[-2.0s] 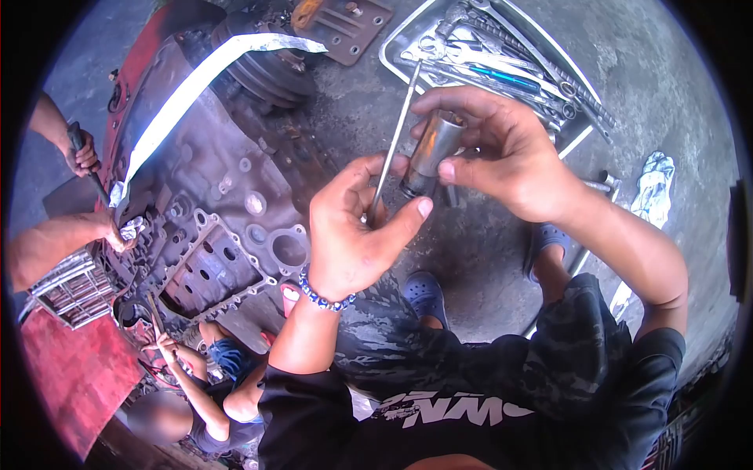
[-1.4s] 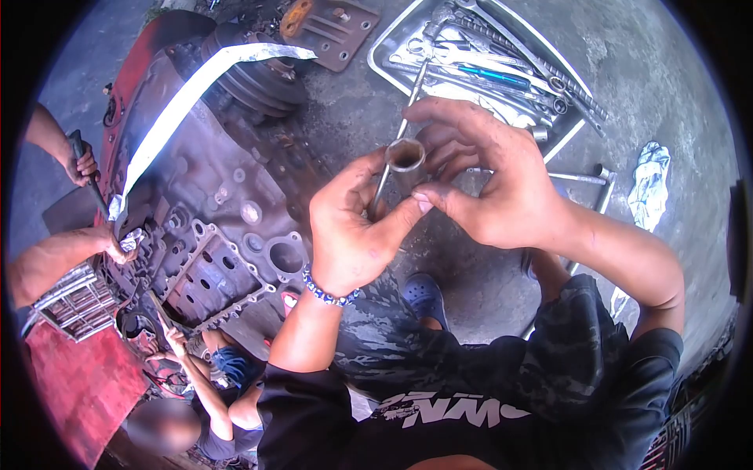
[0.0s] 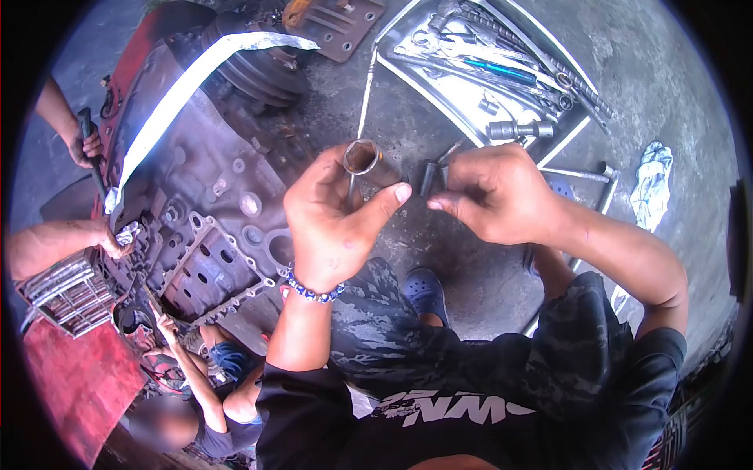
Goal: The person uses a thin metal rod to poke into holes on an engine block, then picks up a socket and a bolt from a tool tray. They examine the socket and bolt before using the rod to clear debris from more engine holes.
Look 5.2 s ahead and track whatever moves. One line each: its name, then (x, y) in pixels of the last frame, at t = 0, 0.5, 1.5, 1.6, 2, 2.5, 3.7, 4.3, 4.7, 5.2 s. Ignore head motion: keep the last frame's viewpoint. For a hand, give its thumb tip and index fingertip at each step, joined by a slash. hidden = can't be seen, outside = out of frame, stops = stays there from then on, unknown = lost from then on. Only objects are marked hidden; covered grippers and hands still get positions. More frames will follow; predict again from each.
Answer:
thin metal rod: (362, 123) (374, 118) (343, 114) (342, 113) (349, 124) (397, 172) (387, 177) (391, 169) (390, 168) (386, 162)
large deep socket: (373, 164) (390, 157) (359, 168) (358, 169) (361, 183) (412, 198) (407, 219) (413, 209) (414, 205) (443, 158)
left hand: (401, 189)/(376, 147) (410, 185)/(384, 141) (385, 188)/(365, 150) (384, 189)/(365, 153) (395, 203)/(369, 164) (416, 233)/(399, 198) (418, 262)/(402, 217) (418, 253)/(398, 211) (422, 249)/(404, 210) (419, 239)/(396, 197)
right hand: (442, 206)/(462, 195) (434, 219)/(440, 190) (469, 250)/(470, 245) (478, 260)/(483, 252) (482, 247)/(481, 225) (413, 244)/(409, 233) (412, 261)/(412, 243) (423, 246)/(435, 233) (427, 242)/(435, 228) (444, 201)/(458, 195)

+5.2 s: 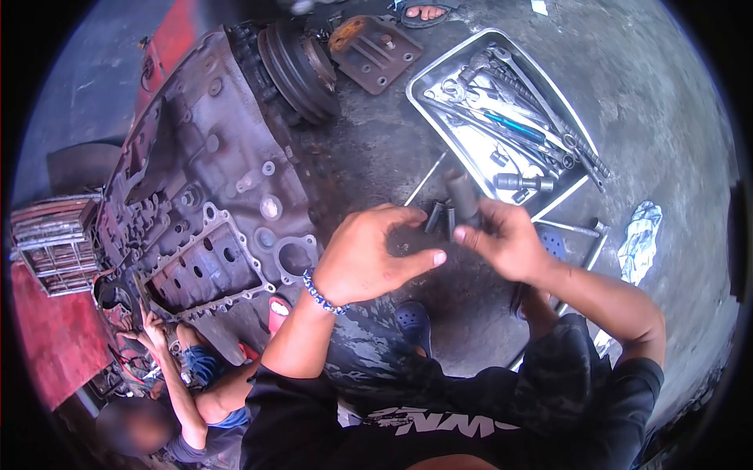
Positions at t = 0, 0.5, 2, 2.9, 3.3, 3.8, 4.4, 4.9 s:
thin metal rod: (418, 190) (407, 191) (393, 178) (285, 275) (251, 308) (233, 314) (244, 320) (249, 343)
large deep socket: (462, 196) (501, 182) (495, 159) (495, 138) (492, 131) (358, 51) (318, 46) (318, 47)
left hand: (436, 260)/(420, 222) (425, 258)/(410, 221) (418, 240)/(402, 205) (336, 277)/(316, 268) (286, 324)/(276, 321) (263, 329)/(256, 330) (272, 338)/(265, 338) (268, 359)/(268, 358)
right hand: (458, 233)/(470, 229) (507, 191)/(522, 190) (495, 159)/(504, 150) (493, 143)/(494, 131) (490, 131)/(490, 121) (369, 40)/(375, 40) (330, 38)/(331, 39) (324, 43)/(327, 42)

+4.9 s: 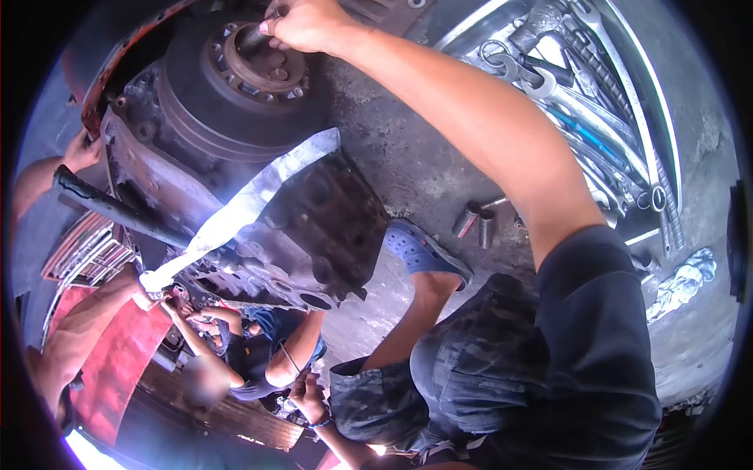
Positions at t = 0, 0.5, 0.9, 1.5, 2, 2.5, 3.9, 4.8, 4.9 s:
thin metal rod: (292, 362) (293, 361) (291, 365) (272, 388) (281, 450) (279, 442) (282, 419) (288, 445) (289, 448)
large deep socket: (254, 38) (256, 37) (252, 36) (611, 165) hidden hidden hidden hidden hidden
left hand: (309, 375)/(309, 369) (310, 374)/(311, 371) (309, 378)/(309, 373) (299, 397)/(294, 390) outside/(301, 458) (324, 469)/(304, 450) (314, 445)/(302, 430) (316, 460)/(294, 443) (314, 462)/(293, 442)
right hand: (260, 28)/(267, 20) (259, 19)/(267, 32) (264, 21)/(269, 13) (603, 166)/(606, 142) (630, 174)/(638, 154) (635, 142)/(643, 127) (600, 111)/(605, 89) (596, 101)/(600, 76) (597, 101)/(601, 77)

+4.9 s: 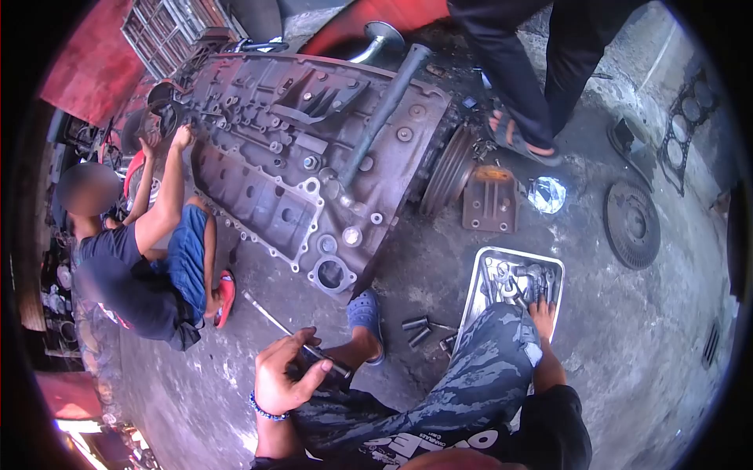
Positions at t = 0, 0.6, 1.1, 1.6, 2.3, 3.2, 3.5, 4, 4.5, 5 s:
thin metal rod: (294, 336) (282, 338) (281, 336) (293, 328) (292, 331) (321, 307) (323, 307) (329, 320) (342, 334) (347, 334)
left hand: (327, 362)/(310, 333) (306, 354)/(294, 339) (304, 346)/(292, 345) (311, 340)/(302, 337) (309, 338)/(303, 335) (316, 325)/(314, 330) (316, 326)/(312, 312) (318, 333)/(317, 322) (333, 347)/(326, 336) (332, 352)/(325, 339)

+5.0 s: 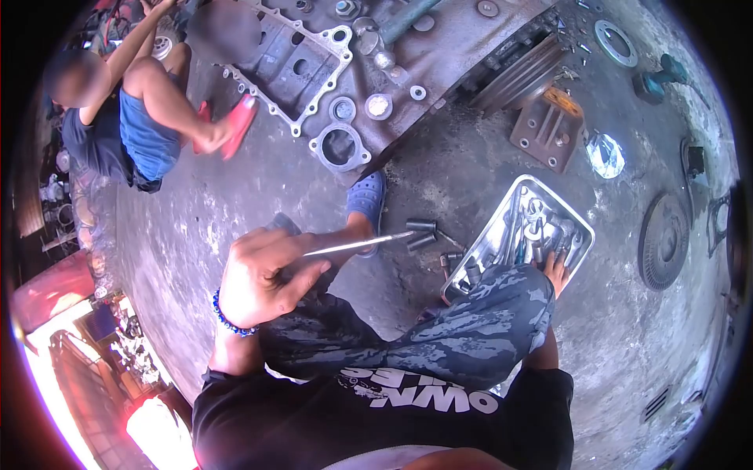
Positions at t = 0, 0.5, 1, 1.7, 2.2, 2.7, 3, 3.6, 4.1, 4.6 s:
thin metal rod: (341, 248) (346, 249) (339, 249) (338, 244) (338, 234) (348, 228) hidden hidden hidden hidden
left hand: (315, 269)/(310, 249) (317, 272)/(313, 247) (321, 274)/(315, 246) (321, 269)/(319, 246) (314, 255)/(314, 240) (313, 264)/(322, 242) (334, 246)/(342, 237) (293, 252)/(292, 249) (309, 276)/(314, 270) (327, 318)/(340, 309)
right hand: (536, 263)/(554, 250) (536, 263)/(554, 251) (536, 264)/(554, 251) (535, 265)/(554, 252) (536, 266)/(554, 253) (537, 269)/(552, 256) (537, 267)/(551, 257) (505, 238)/(529, 217) (334, 278)/(330, 251) (374, 245)/(373, 234)

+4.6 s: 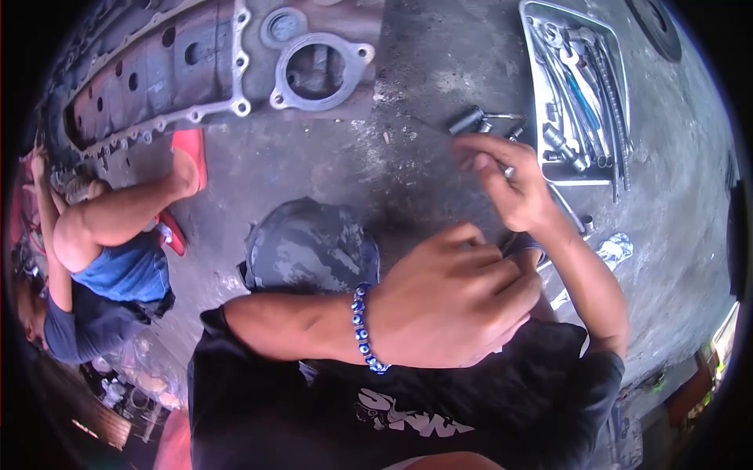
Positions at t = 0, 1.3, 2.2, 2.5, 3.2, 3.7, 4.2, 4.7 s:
thin metal rod: hidden (522, 249) (522, 242) (510, 244) (498, 242) (506, 247) (532, 203) (505, 125)
ribbed rebar handle tool: (616, 112) (616, 112) (616, 112) (616, 112) (616, 112) (616, 112) (612, 93) (608, 97)
left hand: (509, 313)/(528, 285) (494, 288)/(509, 285) (496, 279)/(509, 270) (485, 279)/(498, 270) (473, 279)/(483, 271) (479, 283)/(490, 276) (514, 241)/(521, 231) (518, 134)/(516, 128)
right hand: (477, 158)/(458, 146) (516, 209)/(517, 194) (558, 174)/(555, 161) (554, 167)/(555, 155) (549, 149)/(547, 126) (571, 150)/(580, 125) (615, 127)/(626, 107) (606, 120)/(617, 112)

